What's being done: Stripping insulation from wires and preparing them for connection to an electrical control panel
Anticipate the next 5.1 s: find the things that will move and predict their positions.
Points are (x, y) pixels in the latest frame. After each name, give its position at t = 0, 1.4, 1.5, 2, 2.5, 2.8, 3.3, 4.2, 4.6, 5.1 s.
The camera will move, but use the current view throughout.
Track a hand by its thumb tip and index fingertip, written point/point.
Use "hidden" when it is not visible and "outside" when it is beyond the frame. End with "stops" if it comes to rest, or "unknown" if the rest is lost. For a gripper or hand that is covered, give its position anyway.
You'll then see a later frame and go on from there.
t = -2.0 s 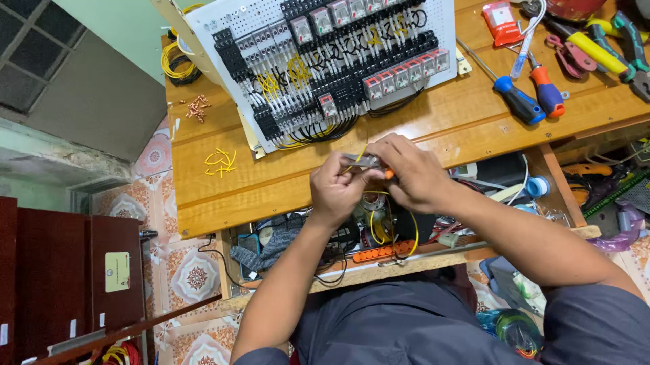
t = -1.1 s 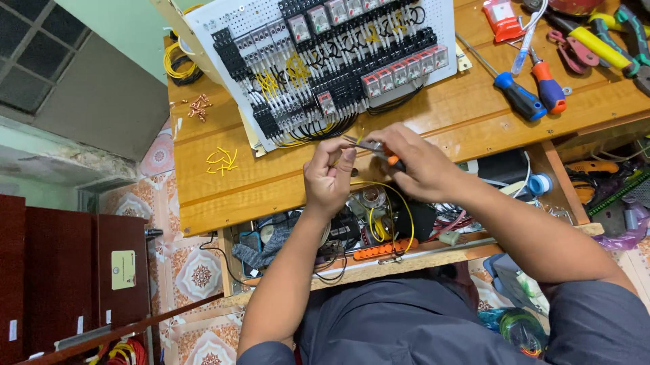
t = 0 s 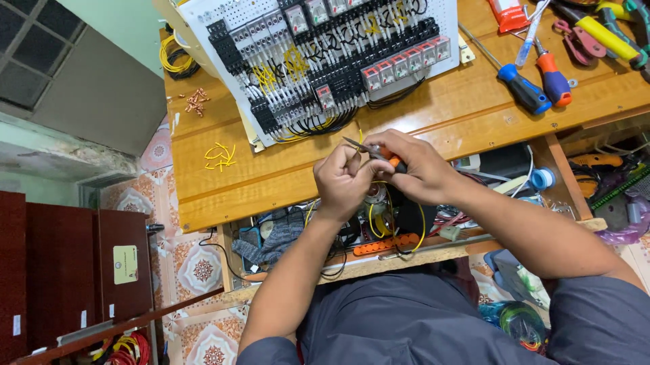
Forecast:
orange-handled wire snips: (385, 156) (380, 164) (378, 158) (385, 145) (391, 148) (394, 150) (385, 156) (399, 125) (256, 126) (228, 135)
long yellow wire: (402, 192) (394, 208) (395, 204) (386, 180) (384, 181) (385, 184) (389, 186) (373, 182) (386, 165) (383, 166)
short yellow insulation piece: hidden (365, 132) (360, 125) (352, 130) (364, 139) (372, 144) (361, 135) (385, 87) (220, 147) (201, 159)
left hand: (389, 158)/(358, 174) (376, 161)/(335, 184) (372, 156)/(335, 180) (360, 139)/(356, 142) (361, 150)/(364, 157) (366, 154)/(370, 160) (380, 154)/(356, 175) (355, 134)/(334, 156) (356, 141)/(327, 113) (351, 137)/(335, 121)
right hand: (379, 172)/(359, 143) (369, 176)/(356, 149) (367, 175)/(353, 151) (395, 157)/(379, 127) (398, 153)/(375, 129) (403, 155)/(378, 132) (381, 168)/(365, 143) (390, 140)/(379, 110) (261, 132)/(256, 120) (230, 155)/(217, 131)

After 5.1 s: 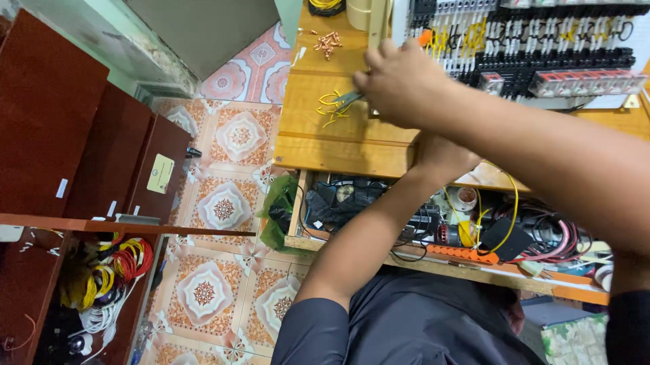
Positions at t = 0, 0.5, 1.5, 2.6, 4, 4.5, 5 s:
orange-handled wire snips: (374, 86) (598, 137) (577, 154) (577, 154) (577, 154) (577, 154) (556, 156)
long yellow wire: (508, 176) (502, 181) (357, 136) (354, 140) (351, 142) (345, 145) (362, 142)
left hand: (488, 136)/(474, 115) (486, 123)/(485, 104) (307, 76)/(308, 76) (323, 96)/(325, 95) (318, 100)/(318, 92) (315, 93)/(307, 87) (295, 88)/(301, 99)
right hand: (368, 106)/(363, 77) (574, 147)/(576, 118) (384, 115)/(386, 100) (350, 80)/(344, 78) (497, 137)/(501, 136) (515, 151)/(520, 148) (557, 156)/(565, 132)

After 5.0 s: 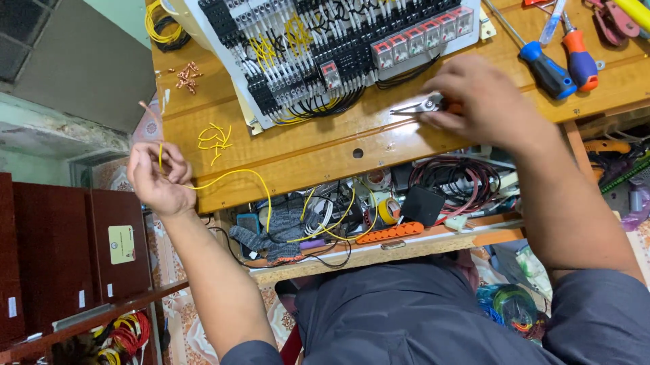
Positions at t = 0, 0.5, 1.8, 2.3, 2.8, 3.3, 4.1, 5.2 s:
orange-handled wire snips: (447, 104) (446, 104) (395, 130) (393, 133) (391, 143) (385, 141) (396, 131) (391, 138)
long yellow wire: (247, 170) (323, 169) (374, 200) (380, 205) (387, 219) (431, 199) (414, 174) (416, 188)
short yellow insulation piece: hidden hidden hidden hidden hidden hidden (384, 111) (372, 121)
left hand: (144, 152)/(160, 158) (252, 127)/(260, 125) (369, 131)/(370, 127) (372, 131)/(380, 130) (401, 151)/(372, 158) (382, 140)/(363, 155) (367, 133)/(377, 131) (393, 143)/(359, 167)
right hand: (423, 120)/(422, 93) (456, 126)/(436, 95) (395, 148)/(373, 110) (393, 142)/(383, 119) (388, 153)/(380, 134) (385, 155)/(371, 124) (394, 149)/(380, 117) (389, 155)/(375, 124)

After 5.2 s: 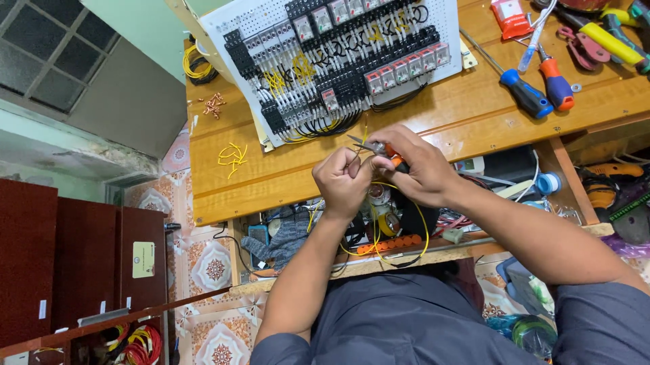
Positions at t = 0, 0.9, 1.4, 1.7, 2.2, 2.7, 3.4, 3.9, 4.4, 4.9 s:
orange-handled wire snips: (389, 155) (390, 142) (387, 139) (394, 151) (387, 149) (390, 149) (390, 144) (403, 134) (399, 142) (392, 146)
long yellow wire: (404, 194) (401, 190) (411, 197) (414, 195) (420, 199) (422, 205) (422, 206) (400, 200) (406, 210) (408, 195)
short yellow insulation piece: (365, 135) (374, 118) (364, 132) (368, 128) (365, 131) (371, 122) (379, 115) (375, 120) (377, 121) (377, 112)
left hand: (383, 154)/(354, 176) (390, 153)/(367, 153) (401, 158)/(375, 139) (402, 155)/(371, 151) (396, 154)/(368, 160) (395, 153)/(368, 163) (395, 150)/(369, 164) (375, 140)/(380, 134) (393, 159)/(379, 165) (388, 146)/(364, 169)
right hand: (380, 165)/(367, 138) (383, 151)/(377, 124) (376, 156)/(380, 119) (387, 162)/(370, 132) (385, 169)/(368, 136) (390, 168)/(370, 135) (389, 162)/(376, 128) (398, 148)/(381, 122) (390, 153)/(379, 127) (383, 165)/(371, 134)

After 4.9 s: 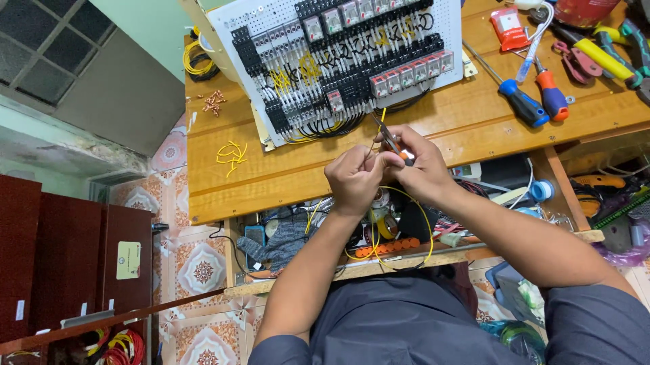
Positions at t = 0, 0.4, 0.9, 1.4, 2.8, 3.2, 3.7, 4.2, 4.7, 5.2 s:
orange-handled wire snips: (398, 149) (427, 114) (355, 178) (346, 207) (455, 118) (450, 120) (467, 123) stops
long yellow wire: (412, 198) (413, 204) (339, 214) (295, 220) (371, 186) (389, 188) (393, 195) (376, 193) (360, 179) (365, 183)
short yellow insulation piece: (383, 116) (442, 76) (319, 154) hidden hidden hidden hidden hidden hidden hidden
left hand: (395, 149)/(370, 171) (399, 158)/(382, 180) (283, 146)/(288, 135) (251, 168)/(255, 169) (346, 133)/(356, 132) (361, 146)/(363, 142) (376, 155)/(376, 145) (370, 148)/(373, 146) (331, 132)/(337, 131) (341, 143)/(346, 140)
right hand: (387, 168)/(377, 137) (406, 140)/(406, 107) (352, 211)/(330, 195) (345, 225)/(315, 225) (444, 142)/(447, 108) (428, 136)/(434, 96) (401, 131)/(401, 122) (405, 119)/(410, 99) (391, 145)/(391, 134) (376, 150)/(383, 142)

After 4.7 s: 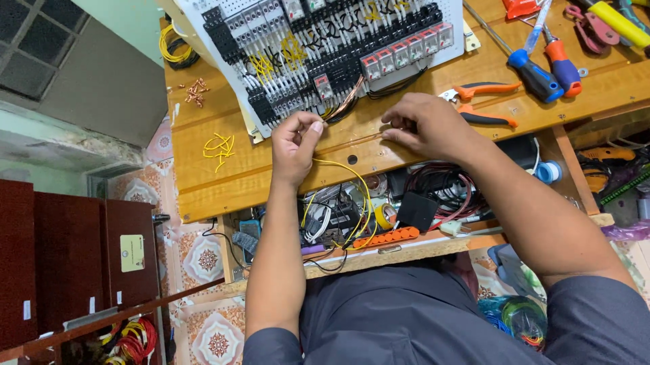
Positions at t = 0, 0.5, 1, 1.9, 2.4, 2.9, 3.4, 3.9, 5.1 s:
long yellow wire: (352, 170) (358, 174) (358, 179) (363, 183) (364, 184) (367, 188) (383, 199) (384, 199) (383, 193)
left hand: (319, 121)/(326, 119) (331, 132)/(336, 128) (344, 137)/(349, 134) (354, 143)/(360, 139) (357, 141)/(359, 137) (358, 140)/(360, 138) (349, 131)/(367, 143) (371, 156)/(376, 150) (368, 146)/(370, 139)
right hand: (385, 132)/(385, 119) (370, 136)/(377, 127) (380, 134)/(382, 130) (381, 132)/(385, 131) (372, 143)/(370, 125) (377, 127)/(375, 128) (379, 137)/(375, 146) (385, 131)/(381, 143) (380, 130)/(378, 129)

